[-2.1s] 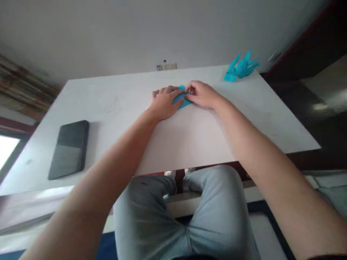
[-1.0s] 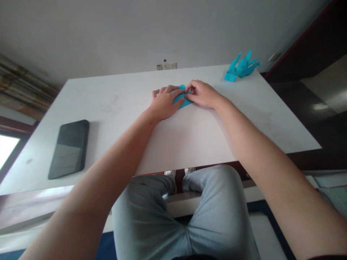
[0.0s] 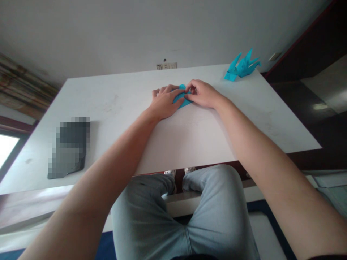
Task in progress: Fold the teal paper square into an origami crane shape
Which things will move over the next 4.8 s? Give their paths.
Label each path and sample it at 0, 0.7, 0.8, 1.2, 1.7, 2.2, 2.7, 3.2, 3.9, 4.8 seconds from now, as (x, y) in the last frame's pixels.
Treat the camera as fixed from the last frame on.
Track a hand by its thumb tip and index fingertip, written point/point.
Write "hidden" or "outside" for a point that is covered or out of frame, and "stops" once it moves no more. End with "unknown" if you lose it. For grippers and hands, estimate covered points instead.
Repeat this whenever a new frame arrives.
folded teal paper sheet: (182, 97) (182, 96) (181, 96) (181, 96) (182, 96) (181, 98) (181, 98) (183, 99) (184, 97) (184, 82)
left hand: (184, 99)/(187, 91) (184, 98)/(187, 89) (184, 98)/(187, 89) (184, 98)/(187, 90) (183, 98)/(187, 90) (178, 98)/(179, 88) (182, 101)/(174, 97) (184, 101)/(176, 93) (184, 103)/(175, 92) (174, 75)/(168, 77)
right hand: (184, 99)/(185, 93) (181, 99)/(183, 91) (181, 99)/(184, 91) (182, 99)/(183, 91) (185, 97)/(183, 92) (187, 96)/(184, 92) (186, 100)/(185, 94) (186, 96)/(189, 93) (181, 91)/(188, 90) (187, 84)/(187, 82)

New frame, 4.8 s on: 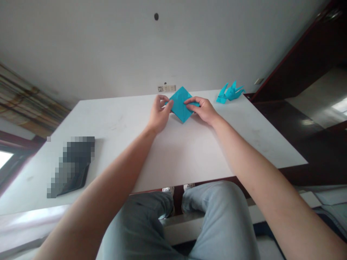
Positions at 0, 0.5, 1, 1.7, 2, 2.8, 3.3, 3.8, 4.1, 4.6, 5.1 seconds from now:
folded teal paper sheet: (182, 105) (183, 104) (182, 114) (182, 120) (181, 121) (180, 120) (180, 122) (180, 122) (180, 122) (181, 122) (180, 117)
left hand: (173, 99)/(168, 101) (173, 99)/(171, 99) (175, 110)/(177, 100) (182, 119)/(179, 119) (178, 118)/(173, 115) (184, 123)/(178, 114) (175, 123)/(178, 116) (174, 126)/(178, 117) (174, 126)/(178, 117) (175, 125)/(174, 120) (173, 114)/(170, 109)
right hand: (184, 106)/(184, 105) (186, 104)/(185, 98) (182, 114)/(180, 109) (182, 119)/(180, 112) (182, 118)/(179, 114) (182, 116)/(183, 113) (180, 117)/(188, 119) (183, 117)/(188, 118) (182, 117)/(187, 117) (180, 115)/(186, 116) (180, 107)/(182, 113)

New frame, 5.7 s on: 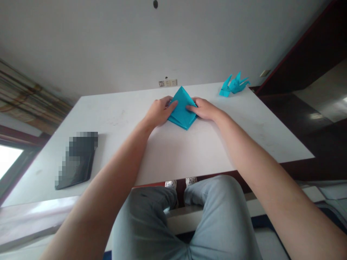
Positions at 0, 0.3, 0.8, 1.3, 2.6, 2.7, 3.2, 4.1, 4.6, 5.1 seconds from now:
left hand: (177, 102)/(174, 107) (166, 104)/(172, 104) (171, 110)/(176, 107) (173, 105)/(175, 101) (174, 103)/(172, 97) (174, 103)/(172, 98) (171, 106)/(171, 99) (171, 103)/(172, 107) (177, 107)/(175, 107) (179, 110)/(175, 105)

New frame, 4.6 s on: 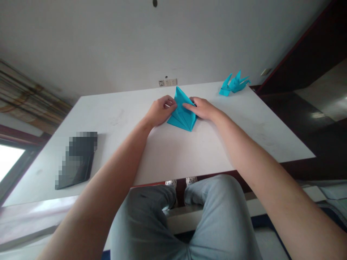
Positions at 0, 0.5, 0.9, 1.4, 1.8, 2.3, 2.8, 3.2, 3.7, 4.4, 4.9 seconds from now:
folded teal paper sheet: (183, 111) (183, 112) (183, 112) (183, 112) (183, 113) (183, 114) (183, 113) (183, 115) (183, 117) stops
left hand: (176, 107)/(174, 106) (178, 110)/(174, 105) (175, 113)/(178, 111) (177, 114)/(177, 103) (178, 115)/(178, 100) (178, 115)/(177, 99) (177, 111)/(177, 97) (180, 112)/(177, 102) (183, 111)/(174, 115) (183, 112)/(178, 112) (182, 109)/(177, 112)

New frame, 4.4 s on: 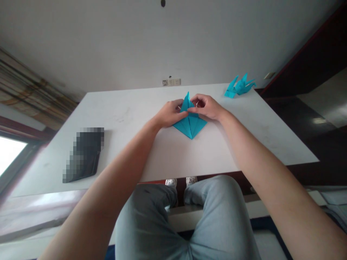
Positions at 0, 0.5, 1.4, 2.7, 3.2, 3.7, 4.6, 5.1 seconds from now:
left hand: (188, 112)/(183, 112) (187, 109)/(182, 111) (186, 108)/(187, 107) (186, 102)/(188, 100) (190, 103)/(187, 100) (188, 94)/(183, 102) (188, 101)/(182, 105) (188, 108)/(177, 110)
right hand: (186, 112)/(191, 105) (190, 102)/(192, 107) (189, 115)/(193, 113) stops

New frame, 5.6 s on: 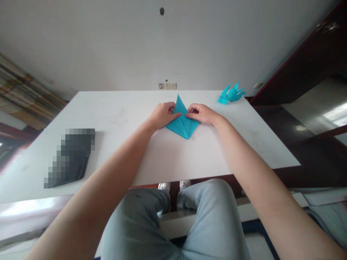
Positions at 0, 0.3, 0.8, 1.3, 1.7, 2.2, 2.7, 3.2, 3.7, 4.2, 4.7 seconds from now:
folded teal paper sheet: (183, 121) (183, 120) (183, 121) (182, 120) (182, 121) (181, 122) (181, 120) (181, 110) (183, 119) (185, 120) (182, 116)
left hand: (181, 115)/(173, 115) (180, 116)/(174, 114) (181, 120)/(178, 102) (180, 119)/(175, 97) (179, 118)/(174, 110) (182, 120)/(178, 113) (181, 124)/(174, 109) (184, 111)/(180, 107) (179, 118)/(184, 116) (182, 119)/(181, 113) (180, 118)/(169, 106)
right hand: (184, 117)/(188, 115) (184, 117)/(188, 115) (184, 120)/(186, 114) (184, 119)/(186, 112) (185, 117)/(184, 115) (184, 120)/(185, 109) (183, 119)/(189, 117) (182, 110)/(186, 101) (190, 110)/(185, 107) (186, 114)/(185, 108) (187, 112)/(190, 111)

